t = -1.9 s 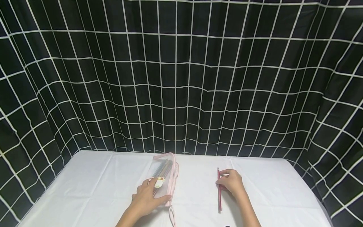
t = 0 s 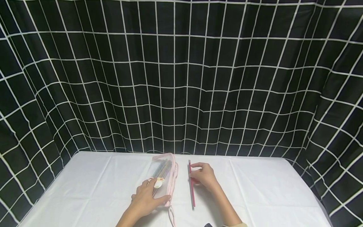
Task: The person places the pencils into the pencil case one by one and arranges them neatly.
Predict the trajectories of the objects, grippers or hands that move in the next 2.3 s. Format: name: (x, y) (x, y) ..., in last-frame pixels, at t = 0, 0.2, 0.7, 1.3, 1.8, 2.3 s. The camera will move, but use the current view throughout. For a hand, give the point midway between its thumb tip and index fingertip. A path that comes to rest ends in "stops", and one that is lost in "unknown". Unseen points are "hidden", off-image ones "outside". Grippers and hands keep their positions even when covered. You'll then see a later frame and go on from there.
dark red pencil: (191, 184) (187, 182) (180, 180) (175, 178) (173, 179) hidden
right hand: (198, 166) (195, 165) (189, 162) (187, 160) (184, 163) (183, 164)

